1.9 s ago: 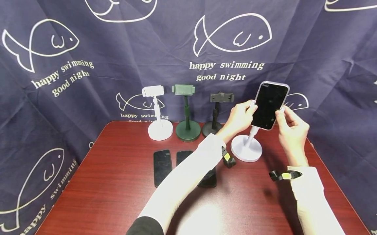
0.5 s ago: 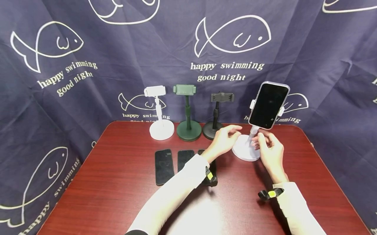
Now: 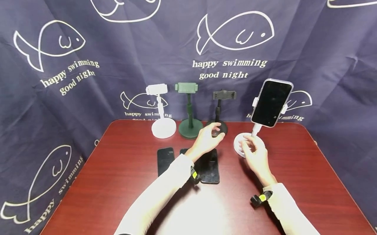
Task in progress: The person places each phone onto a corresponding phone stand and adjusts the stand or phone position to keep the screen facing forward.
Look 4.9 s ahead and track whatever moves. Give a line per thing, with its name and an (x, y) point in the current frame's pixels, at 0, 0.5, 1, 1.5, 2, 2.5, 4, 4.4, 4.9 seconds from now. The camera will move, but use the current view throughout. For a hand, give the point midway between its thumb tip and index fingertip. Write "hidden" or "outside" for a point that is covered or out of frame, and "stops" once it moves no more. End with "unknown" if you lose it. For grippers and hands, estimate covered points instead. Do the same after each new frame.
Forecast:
black phone stand: (218, 114) (218, 114) (218, 114) (217, 117) (218, 118) (218, 122) (217, 126) stops
left hand: (226, 129) (218, 103) (220, 91) (221, 92) (220, 94) (219, 97) (215, 107) (212, 123) (209, 133)
right hand: (247, 140) (235, 135) (226, 133) (222, 135) (223, 137) (224, 141) (224, 146) (222, 149) (220, 155)

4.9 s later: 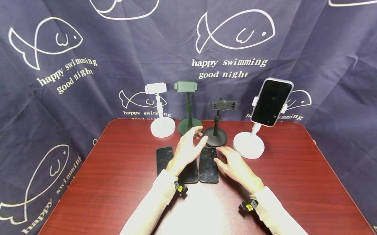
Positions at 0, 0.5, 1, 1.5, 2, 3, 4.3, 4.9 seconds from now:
left hand: (209, 133) (209, 142) (207, 146) (205, 149) (206, 151) (208, 153) (207, 147) (205, 146)
right hand: (219, 155) (222, 156) (228, 169) (220, 179) (218, 180) (217, 182) (216, 181) (215, 177)

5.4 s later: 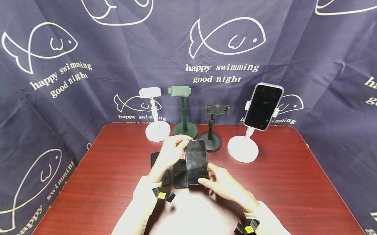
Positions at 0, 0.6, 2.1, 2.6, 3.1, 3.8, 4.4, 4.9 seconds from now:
black phone stand: (211, 128) (211, 128) (211, 128) (211, 128) (211, 128) (211, 128) (210, 142) (211, 141)
black smartphone: (197, 162) (199, 159) (206, 132) (203, 132) (203, 128) (220, 116) (221, 112) (222, 112)
left hand: (194, 141) (194, 137) (203, 144) (200, 144) (202, 140) (204, 116) (216, 108) (215, 110)

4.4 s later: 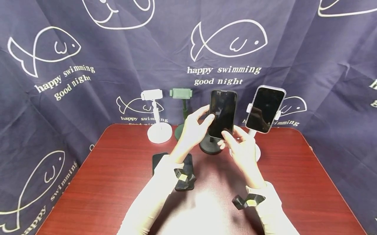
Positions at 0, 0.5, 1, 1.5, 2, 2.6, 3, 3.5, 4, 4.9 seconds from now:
black phone stand: (211, 144) (212, 143) (214, 145) (215, 146) (216, 147) (216, 150) (217, 150) (218, 149) (223, 138) (225, 135)
black smartphone: (222, 115) (223, 114) (224, 115) (222, 117) (224, 119) (225, 122) (225, 122) (226, 122) (239, 180) (239, 180)
left hand: (217, 111) (216, 113) (218, 115) (216, 116) (216, 118) (218, 122) (218, 122) (217, 121) (221, 121) (218, 123)
right hand: (226, 132) (227, 132) (228, 133) (236, 128) (235, 126) (239, 127) (242, 128) (243, 128) (247, 124) (238, 122)

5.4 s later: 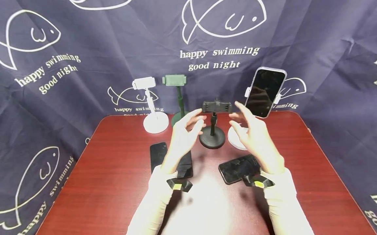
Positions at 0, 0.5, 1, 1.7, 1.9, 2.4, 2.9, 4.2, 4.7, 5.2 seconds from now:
black smartphone: (239, 169) (239, 169) (238, 171) (242, 172) (242, 173) (231, 168) (226, 146) (226, 130) (218, 130) (219, 123)
left hand: (206, 115) (208, 124) (217, 144) (222, 153) (223, 154) (223, 158) (219, 138) (223, 133) (219, 129) (209, 124)
right hand: (236, 114) (239, 148) (249, 167) (251, 169) (253, 168) (244, 165) (236, 144) (233, 139) (228, 140) (227, 135)

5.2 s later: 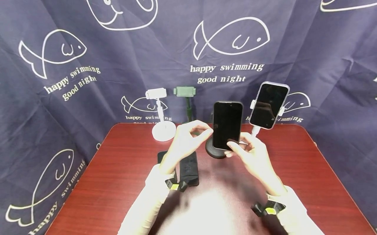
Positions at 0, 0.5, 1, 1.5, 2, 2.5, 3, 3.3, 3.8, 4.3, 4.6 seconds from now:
black phone stand: (214, 150) (214, 150) (224, 143) (226, 142) (223, 143) (223, 143) (224, 142) (224, 144) (224, 143) stops
black smartphone: (227, 126) (232, 118) (226, 116) stops
left hand: (216, 131) (217, 117) (226, 116) (225, 114) (223, 114) (224, 114) (223, 114) (221, 115) stops
right hand: (233, 142) (235, 134) (233, 131) (232, 132) (243, 125) (239, 119) (241, 119) (240, 121) (243, 122) stops

